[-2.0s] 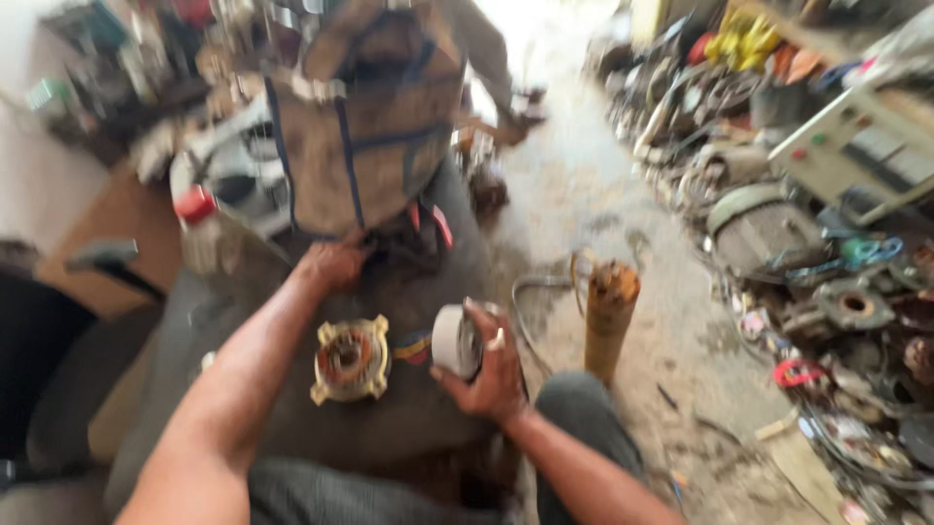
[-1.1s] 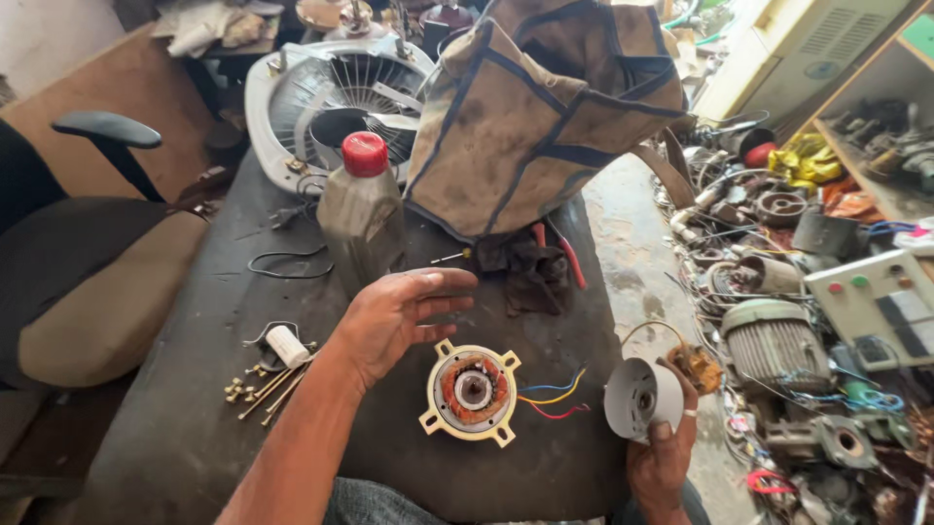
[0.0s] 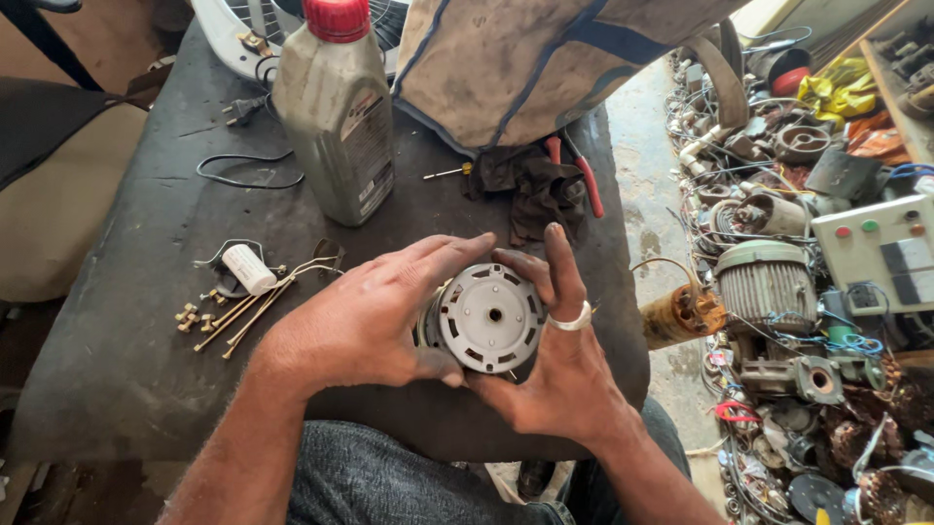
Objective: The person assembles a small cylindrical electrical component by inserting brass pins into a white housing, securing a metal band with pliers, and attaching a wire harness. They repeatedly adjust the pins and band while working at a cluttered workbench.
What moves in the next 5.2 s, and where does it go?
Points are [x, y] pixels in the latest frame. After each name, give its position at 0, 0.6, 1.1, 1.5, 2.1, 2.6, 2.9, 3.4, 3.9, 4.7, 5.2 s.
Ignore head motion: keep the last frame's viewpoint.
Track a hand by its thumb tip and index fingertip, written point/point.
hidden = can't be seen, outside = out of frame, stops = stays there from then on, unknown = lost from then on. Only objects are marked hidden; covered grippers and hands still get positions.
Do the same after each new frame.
white slotted motor end cover: [490, 316] [477, 309] [479, 323] [475, 327] [475, 326] [474, 325] [474, 324] [471, 329] [468, 329] [466, 321] [466, 321]
motor body with brass flange and coloured wires: [435, 327] [431, 341] [444, 342] [448, 342] [463, 340] stops
left hand: [451, 379]/[491, 237] [429, 364]/[468, 276] [423, 337]/[461, 275] [425, 338]/[460, 270] [424, 332]/[460, 274] [422, 329]/[455, 282] [422, 332]/[454, 282] [421, 327]/[448, 275] [411, 330]/[444, 270] [297, 232]/[281, 172] [259, 308]/[240, 295]
right hand: [470, 374]/[567, 228] [453, 375]/[536, 212] [463, 394]/[498, 230] [479, 395]/[465, 261] [525, 363]/[430, 273] [519, 358]/[432, 269] [519, 361]/[431, 271] [519, 358]/[421, 279] [510, 359]/[425, 279] [582, 348]/[613, 305] [593, 349]/[603, 330]

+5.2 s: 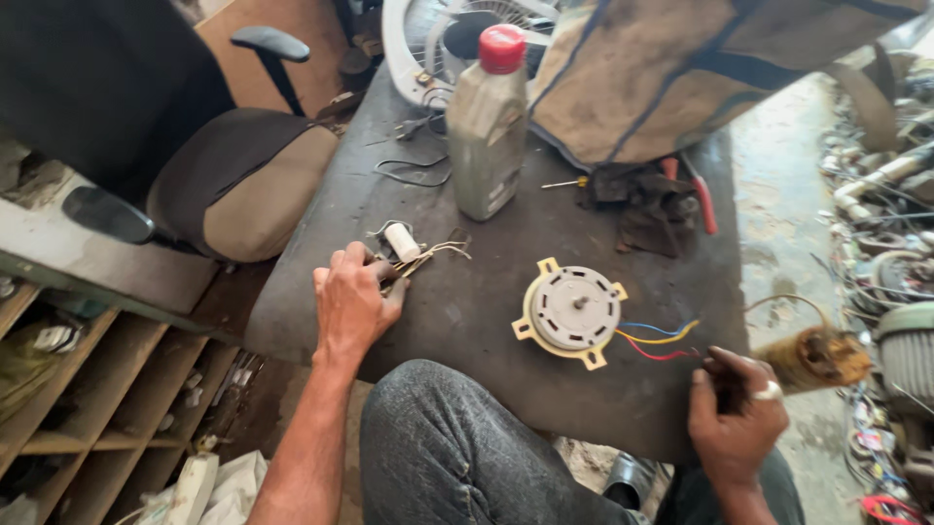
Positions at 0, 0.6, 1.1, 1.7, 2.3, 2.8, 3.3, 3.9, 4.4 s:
long brass bolt: hidden [554, 406] [592, 424] [585, 417] [573, 365] [596, 345] [616, 325] hidden hidden
small brass nut: hidden [588, 413] [615, 430] [601, 421] [621, 354] [638, 296] stops
left hand: [407, 283]/[395, 272] [531, 412]/[531, 399] [586, 436]/[585, 415] [585, 422]/[574, 414] [558, 378]/[565, 359] [593, 427]/[578, 415] [556, 384]/[547, 238] [557, 365]/[567, 251] [560, 363]/[565, 257]
right hand: [703, 372]/[716, 354] [590, 433]/[583, 404] [625, 433]/[621, 420] [614, 427]/[609, 414] [656, 283]/[650, 267] [606, 445]/[602, 399] [626, 332]/[669, 277] [606, 336]/[600, 310] [616, 336]/[603, 314]

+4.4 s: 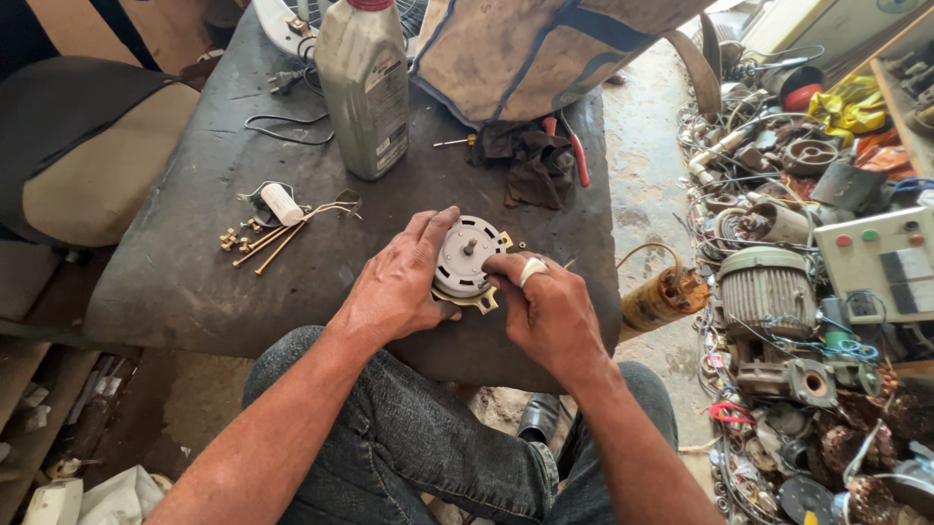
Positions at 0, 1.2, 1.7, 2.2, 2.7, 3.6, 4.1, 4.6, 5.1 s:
white slotted motor end cover: [466, 255] [460, 243] [440, 214] [439, 194] [419, 223] hidden hidden hidden hidden
motor body with brass flange and coloured wires: [463, 283] [458, 279] [455, 253] [445, 227] [450, 249] [430, 248] stops
left hand: [456, 316]/[453, 211] [458, 306]/[441, 199] [455, 247]/[429, 174] [440, 256]/[425, 154] [448, 250]/[418, 209] [421, 189]/[415, 209] [419, 186]/[427, 207] [415, 195]/[419, 200] [418, 202]/[418, 199]
right hand: [502, 281]/[489, 261] [495, 311]/[477, 251] [485, 274]/[462, 181] [475, 236]/[444, 136] [409, 282]/[496, 215] [388, 274]/[464, 211] [391, 274]/[453, 213] stops

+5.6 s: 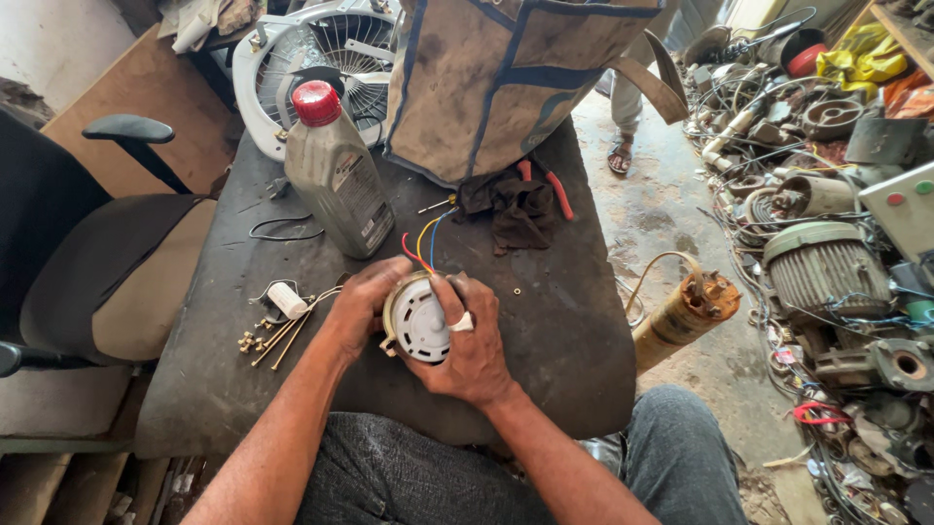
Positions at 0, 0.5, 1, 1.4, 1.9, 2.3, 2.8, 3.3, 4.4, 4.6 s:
motor body with brass flange and coloured wires: [420, 318] [418, 324] [420, 321] [421, 318] [421, 317] [420, 317] [416, 319] [421, 317] [460, 339] [467, 342]
left hand: [398, 251]/[419, 273] [400, 253]/[405, 255] [398, 254]/[405, 270] [397, 256]/[405, 266] [397, 263]/[408, 273] [370, 275]/[399, 282] [378, 264]/[400, 286] [386, 258]/[410, 283] [470, 369]/[410, 292] [474, 375]/[421, 292]
right hand: [400, 348]/[436, 278] [402, 352]/[435, 286] [399, 350]/[441, 281] [399, 348]/[446, 279] [398, 346]/[446, 276] [394, 348]/[443, 276] [389, 351]/[429, 277] [397, 347]/[432, 275] [488, 304]/[500, 265] [506, 313]/[511, 300]

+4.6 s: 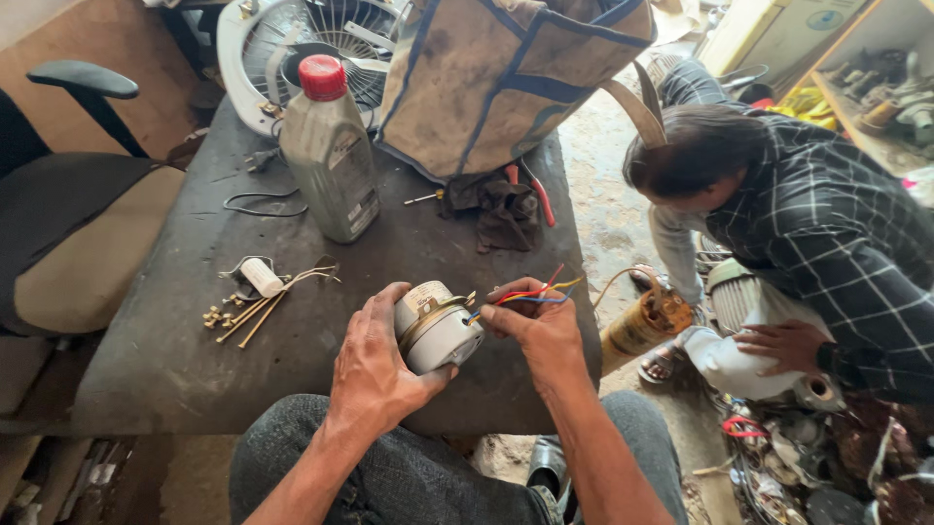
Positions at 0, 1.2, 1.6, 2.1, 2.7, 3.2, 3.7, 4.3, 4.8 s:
white slotted motor end cover: [419, 308] [382, 303] [387, 298] [417, 299] [429, 301] stops
motor body with brass flange and coloured wires: [445, 335] [422, 316] [431, 310] [455, 308] [464, 314] stops
small brass nut: [499, 289] [499, 289] [499, 288] [501, 308] [491, 309] hidden hidden [490, 318] hidden
left hand: [449, 368]/[404, 282] [435, 327]/[378, 278] [446, 315]/[378, 281] [482, 329]/[401, 278] [486, 337]/[414, 281] [484, 339]/[415, 285] [485, 341]/[413, 285] [486, 348]/[414, 290] [489, 349]/[419, 292]
right hand: [485, 311]/[490, 298] [448, 358]/[461, 290] [504, 293]/[506, 278] [509, 313]/[507, 301] [497, 313]/[496, 303] [496, 314]/[495, 306] [494, 317]/[494, 305] [494, 327]/[494, 314] [501, 311]/[493, 330]

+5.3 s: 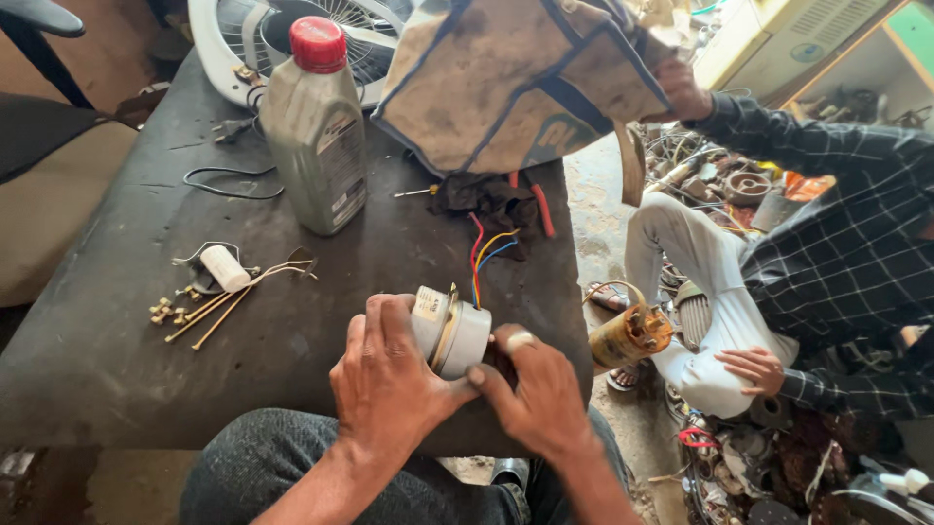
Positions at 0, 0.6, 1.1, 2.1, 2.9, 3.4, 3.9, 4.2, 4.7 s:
white slotted motor end cover: [428, 321] [424, 312] [422, 299] [407, 289] stops
motor body with brass flange and coloured wires: [464, 340] [460, 332] [456, 313] [447, 312] stops
long brass bolt: hidden hidden hidden hidden [409, 407] [402, 401] [409, 403] [389, 343] [362, 316]
small brass nut: hidden hidden hidden hidden [433, 412] [454, 385] [475, 356] [488, 338] [501, 306]
left hand: [480, 368]/[410, 307] [476, 359]/[409, 298] [476, 339]/[406, 280] [233, 304]/[205, 304] [388, 410]/[393, 394] [387, 405]/[395, 386] [400, 405]/[395, 388] [374, 351]/[367, 348] [352, 326]/[347, 326]
right hand: [470, 368]/[484, 340] [490, 337]/[492, 328] [492, 306]/[490, 307] [499, 346]/[510, 341] [448, 410]/[441, 401] [435, 404]/[429, 402] [432, 401]/[425, 394] [490, 342]/[500, 335] [492, 312]/[512, 270]

